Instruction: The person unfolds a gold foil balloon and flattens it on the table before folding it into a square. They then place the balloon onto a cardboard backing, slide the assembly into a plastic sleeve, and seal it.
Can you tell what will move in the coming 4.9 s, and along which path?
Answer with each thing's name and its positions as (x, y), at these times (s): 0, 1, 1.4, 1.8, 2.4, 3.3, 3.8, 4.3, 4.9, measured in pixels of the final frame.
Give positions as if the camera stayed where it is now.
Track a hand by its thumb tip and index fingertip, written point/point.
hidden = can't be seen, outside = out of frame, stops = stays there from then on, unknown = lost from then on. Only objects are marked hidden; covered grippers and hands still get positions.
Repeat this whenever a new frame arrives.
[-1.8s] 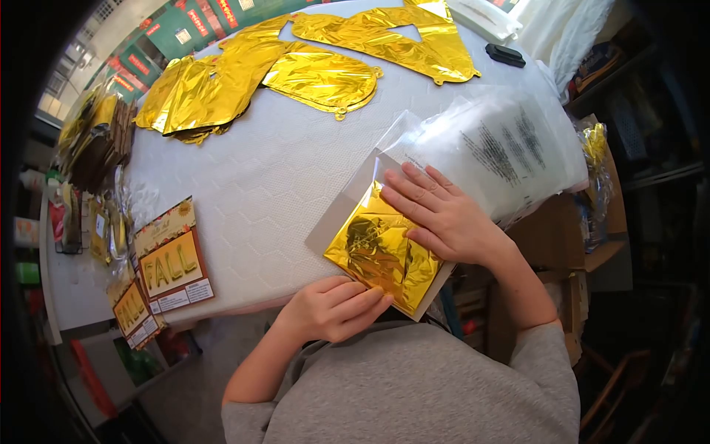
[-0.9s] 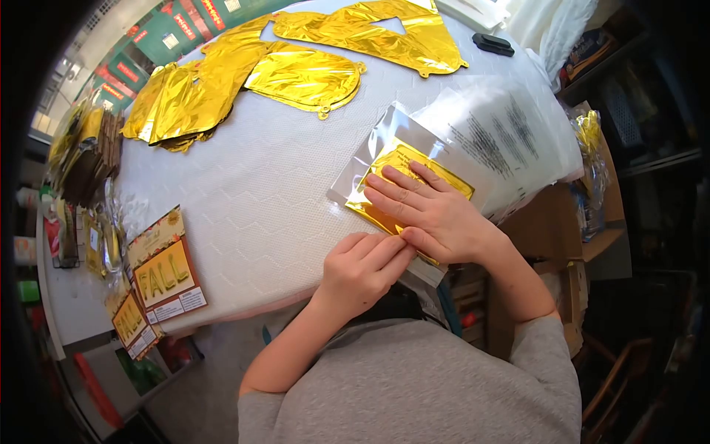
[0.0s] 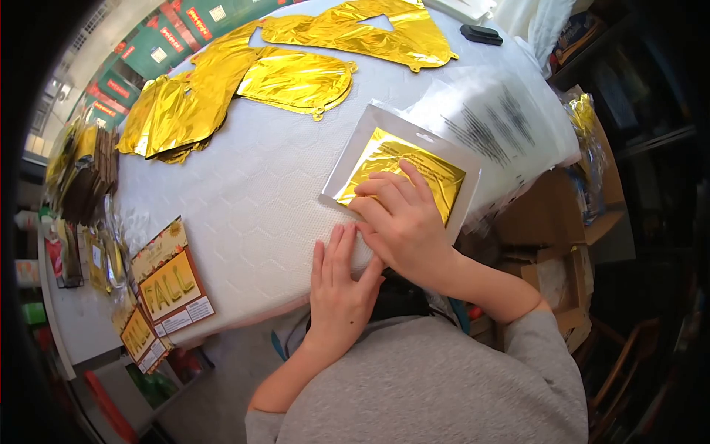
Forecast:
gold foil balloon with cardboard backing in a plastic sleeve: (403, 178) (364, 199) (342, 227) (322, 221) (299, 202) (292, 203) stops
stack of clear plastic sleeves with printed warning: (491, 127) (491, 127) (491, 127) (490, 123) (501, 113) stops
thin clear plastic straw: hidden hidden hidden hidden hidden hidden hidden (571, 280) (260, 48)
left hand: (375, 279)/(381, 248) (345, 288)/(358, 267) (345, 315)/(341, 304) (342, 302)/(332, 256) (329, 289)/(295, 232) (316, 282)/(295, 229) (313, 282)/(295, 228) (320, 289)/(300, 228) (332, 287)/(300, 232)
right hand: (363, 224)/(355, 203) (406, 245)/(401, 224) (403, 188)/(391, 163) (424, 168)/(418, 147) (542, 198)/(538, 195) (543, 264)/(559, 270) (558, 272)/(563, 272) (589, 276)/(591, 274) (262, 73)/(268, 73)

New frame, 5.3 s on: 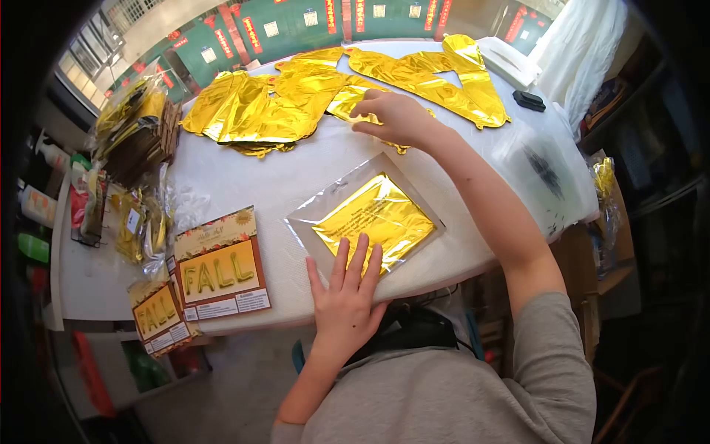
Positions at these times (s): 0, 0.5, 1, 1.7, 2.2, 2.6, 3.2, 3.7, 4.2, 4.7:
thin clear plastic straw: (357, 119) (375, 83) hidden hidden (331, 169) (449, 264) (460, 249) (446, 244) (440, 235) hidden
right hand: (356, 129)/(358, 119) (384, 88)/(380, 85) (339, 143)/(326, 134) (344, 144)/(334, 128) (339, 185)/(346, 179) (460, 270)/(461, 263) (473, 254)/(474, 248) (454, 250)/(458, 244) (450, 242)/(450, 234) (460, 249)/(457, 242)

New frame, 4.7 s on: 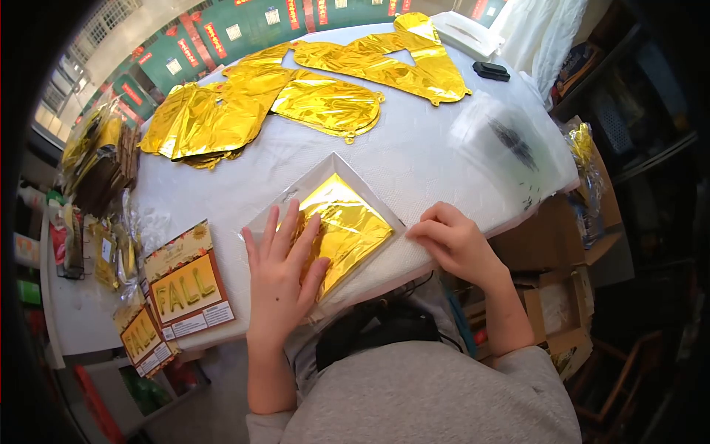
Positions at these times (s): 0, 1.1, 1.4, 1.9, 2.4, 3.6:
gold foil balloon with cardboard backing in a plastic sleeve: (327, 229) (328, 228) (328, 228) (330, 230) (339, 241) (334, 252)
right hand: (421, 237)/(416, 230) (424, 244)/(422, 239) (418, 244)/(418, 237) (424, 319)/(420, 316) (490, 277)/(482, 262) (401, 267)/(407, 265)

